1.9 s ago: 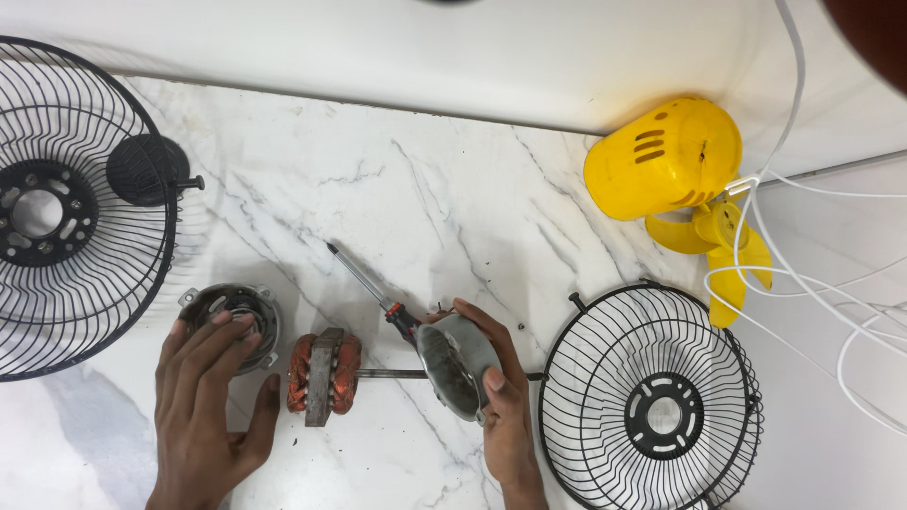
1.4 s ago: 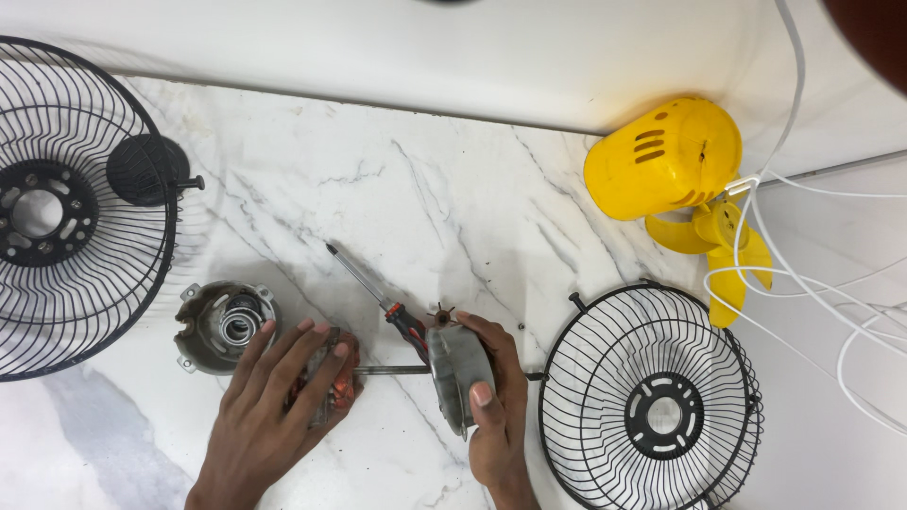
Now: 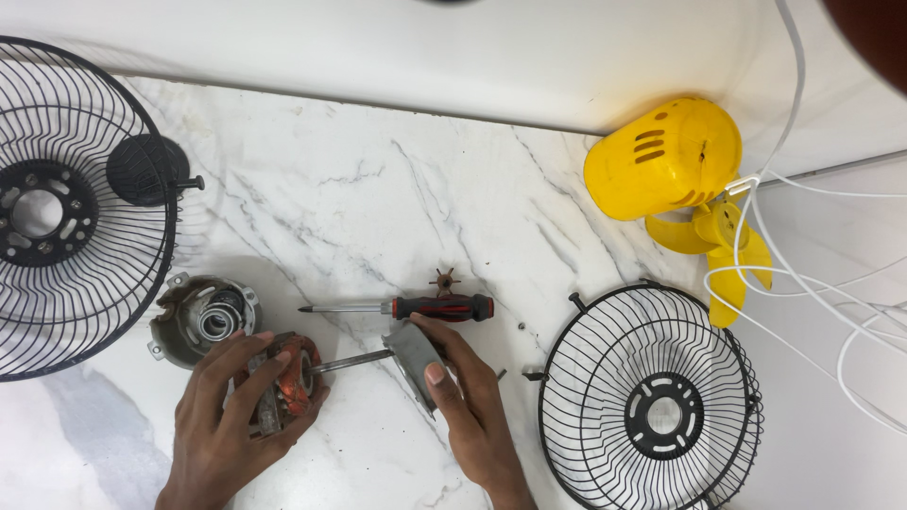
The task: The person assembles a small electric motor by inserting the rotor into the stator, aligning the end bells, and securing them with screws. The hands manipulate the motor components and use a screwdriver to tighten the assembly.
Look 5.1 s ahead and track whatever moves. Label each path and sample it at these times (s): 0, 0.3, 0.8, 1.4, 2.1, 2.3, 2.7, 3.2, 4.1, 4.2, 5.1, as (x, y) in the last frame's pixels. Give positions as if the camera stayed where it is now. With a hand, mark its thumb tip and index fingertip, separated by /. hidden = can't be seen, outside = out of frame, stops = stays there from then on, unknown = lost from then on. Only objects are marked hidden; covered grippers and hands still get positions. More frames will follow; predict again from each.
copper-wound stator with rotor shaft: (282, 384) (286, 387) (293, 386) (295, 386) (294, 387) (294, 386) (303, 386) (301, 388) (302, 396) (302, 396) (309, 416)
gray front motor end bell: (417, 364) (410, 364) (397, 369) (393, 364) (352, 379) (346, 374) (353, 372) (354, 377) (335, 383) (333, 382) (341, 406)
left hand: (314, 400)/(279, 357) (323, 405)/(286, 361) (329, 406)/(292, 361) (332, 401)/(295, 359) (330, 411)/(294, 361) (320, 416)/(298, 361) (329, 426)/(303, 359) (297, 432)/(288, 355) (301, 438)/(285, 379) (305, 436)/(283, 375) (321, 458)/(301, 364)
right hand: (432, 360)/(416, 320) (423, 363)/(413, 323) (406, 374)/(407, 317) (388, 384)/(412, 316) (389, 375)/(377, 350) (373, 380)/(376, 352) (378, 375)/(378, 358) (378, 380)/(376, 362) (355, 425)/(354, 362) (363, 423)/(356, 352) (353, 451)/(339, 386)

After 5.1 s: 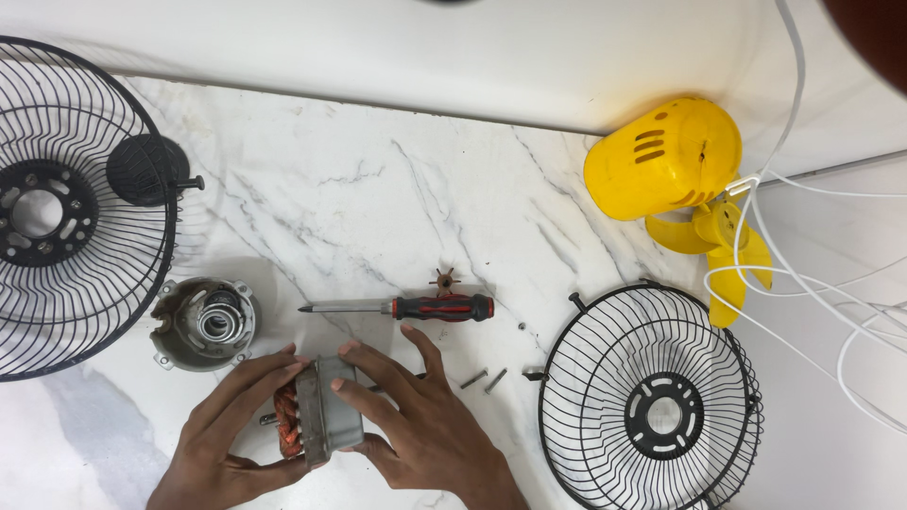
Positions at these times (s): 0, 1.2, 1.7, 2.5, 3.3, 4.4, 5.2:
left hand: (320, 457)/(300, 363) (321, 467)/(307, 369) (329, 453)/(314, 362) (329, 458)/(315, 362) (335, 453)/(315, 363) (328, 457)/(320, 377) (322, 460)/(320, 382)
right hand: (352, 451)/(338, 385) (341, 451)/(336, 385) (342, 438)/(341, 377) (349, 416)/(342, 377) (350, 418)/(346, 379) (355, 411)/(346, 378) (349, 423)/(345, 388)

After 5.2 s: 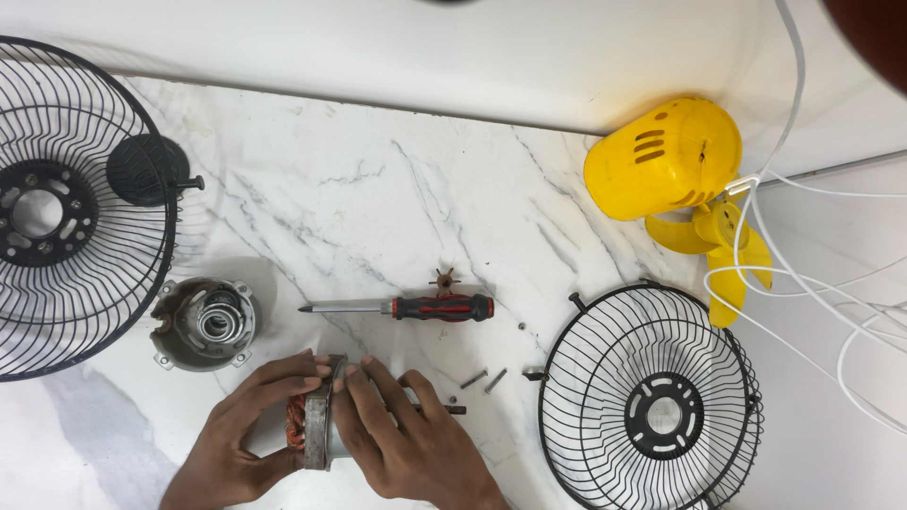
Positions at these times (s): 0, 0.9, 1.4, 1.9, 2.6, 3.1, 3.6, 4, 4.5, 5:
copper-wound stator with rotor shaft: (316, 419) (325, 418) (309, 408) (286, 410) (277, 410) (265, 403) (279, 417) hidden hidden hidden
gray front motor end bell: (344, 419) (349, 415) (343, 400) (326, 407) (318, 406) (307, 396) (320, 415) (336, 406) (328, 400) (328, 398)
left hand: (324, 460)/(321, 383) (341, 465)/(327, 379) (343, 458)/(309, 365) (320, 462)/(310, 359) (314, 460)/(300, 354) (308, 455)/(284, 348) (326, 473)/(295, 362) (339, 455)/(327, 349) (323, 453)/(315, 337) (319, 451)/(305, 381)
right hand: (351, 423)/(347, 389) (359, 414)/(353, 383) (382, 412)/(380, 359) (383, 423)/(378, 398) (348, 472)/(368, 372) (325, 477)/(343, 344) (314, 466)/(333, 355) (351, 448)/(357, 352) (348, 455)/(357, 343) (328, 459)/(341, 363)

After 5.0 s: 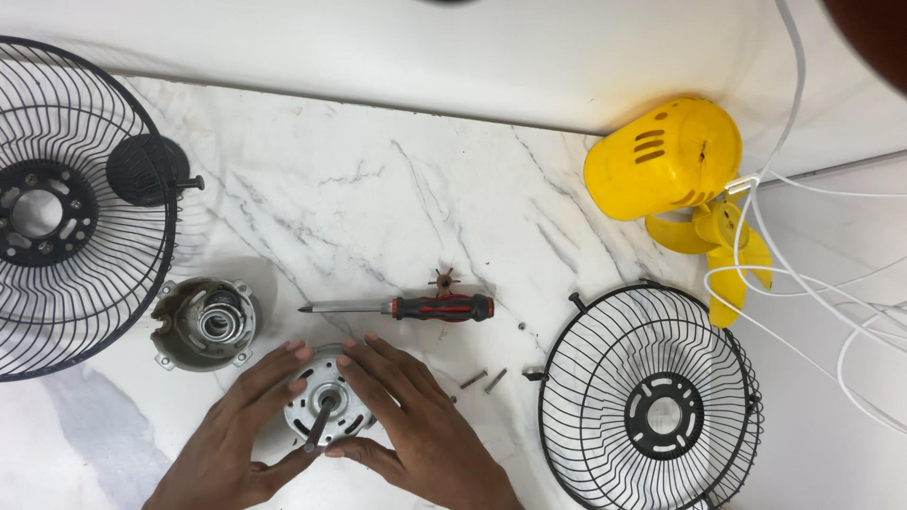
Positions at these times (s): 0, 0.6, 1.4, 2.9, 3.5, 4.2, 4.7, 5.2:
copper-wound stator with rotor shaft: hidden hidden hidden (332, 415) (347, 392) (348, 393) (319, 406) (288, 414)
gray front motor end bell: (327, 397) (329, 388) (321, 377) (321, 380) (320, 374) (323, 375) (298, 378) (267, 384)
left hand: (319, 450)/(305, 380) (290, 439)/(301, 402) (294, 432)/(294, 385) (291, 434)/(283, 383) (321, 429)/(278, 385) (321, 434)/(288, 381) (301, 442)/(266, 381) (274, 453)/(224, 384)
right hand: (328, 457)/(341, 362) (380, 407)/(348, 372) (369, 403)/(339, 371) (371, 389)/(349, 355) (350, 433)/(359, 340) (331, 430)/(358, 340) (308, 459)/(349, 359) (288, 450)/(322, 374)

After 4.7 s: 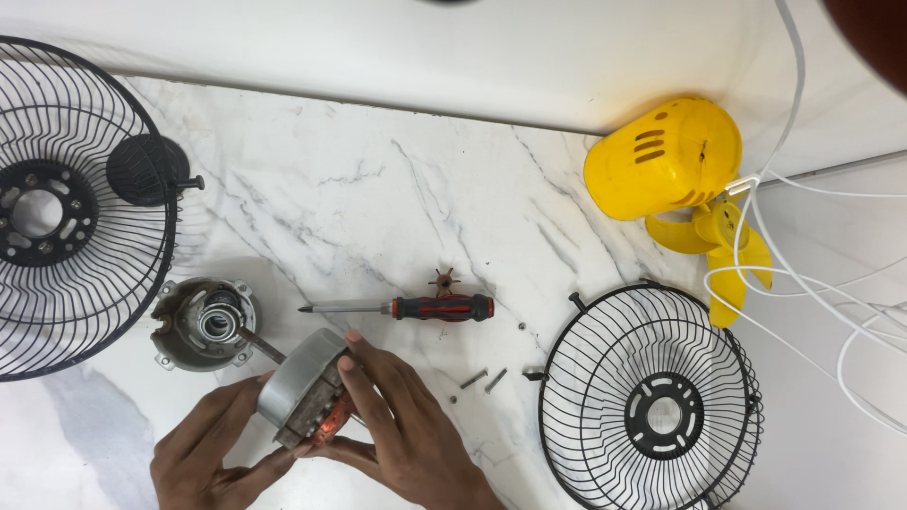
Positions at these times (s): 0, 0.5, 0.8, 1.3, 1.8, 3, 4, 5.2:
copper-wound stator with rotor shaft: (319, 407) (288, 414) (274, 421) (218, 402) (191, 394) (281, 381) (301, 392) (305, 425)
gray front motor end bell: (298, 378) (267, 385) (256, 384) (177, 368) (152, 357) (257, 356) (284, 367) (288, 394)
gray rear motor end bell: (206, 323) (206, 323) (206, 323) (206, 323) (236, 315) (323, 395) (325, 414) (327, 450)
left hand: (301, 442)/(266, 382) (273, 453)/(224, 385) (262, 442)/(211, 383) (189, 431)/(128, 377) (151, 426)/(113, 393) (257, 396)/(204, 356) (277, 419)/(232, 365) (274, 453)/(251, 382)
right hand: (308, 459)/(348, 360) (288, 451)/(322, 374) (280, 449)/(306, 393) (252, 461)/(300, 325) (266, 363)/(271, 346) (327, 438)/(339, 377) (292, 472)/(339, 382) (307, 492)/(344, 393)

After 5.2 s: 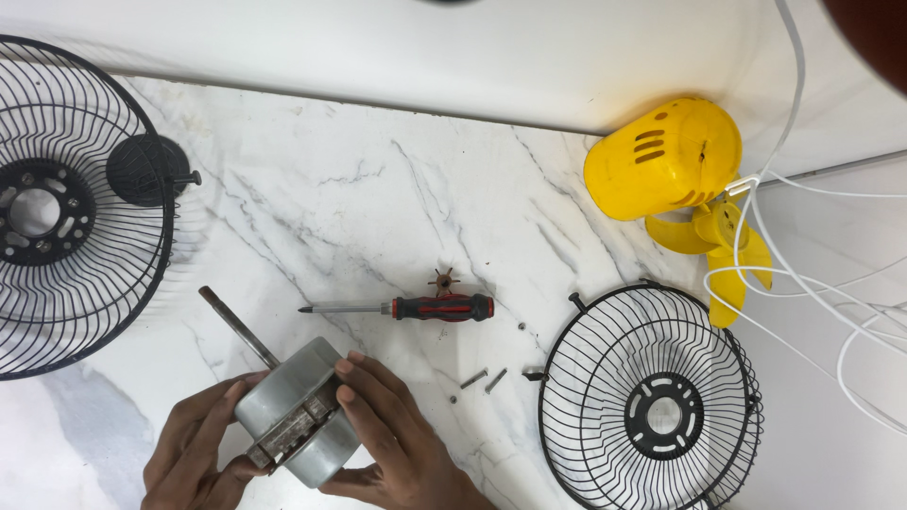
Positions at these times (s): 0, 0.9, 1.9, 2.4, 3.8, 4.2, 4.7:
copper-wound stator with rotor shaft: (303, 422) (299, 456) (293, 425) (301, 423) (308, 421) (328, 472) hidden
gray front motor end bell: (286, 391) (278, 419) (266, 404) (275, 402) (289, 396) (314, 428) (319, 397)
gray rear motor end bell: (325, 446) (319, 482) (302, 459) (311, 454) (321, 447) (338, 481) hidden
left hand: (272, 450)/(249, 379) (242, 470)/(244, 426) (247, 456)/(232, 391) (240, 445)/(231, 397) (342, 453)/(267, 381) (331, 492)/(326, 415) (310, 441)/(315, 416)
right hand: (305, 489)/(342, 390) (326, 482)/(315, 458) (307, 461)/(302, 439) (308, 454)/(300, 435) (354, 432)/(341, 404) (369, 431)/(333, 393) (333, 421)/(337, 397)

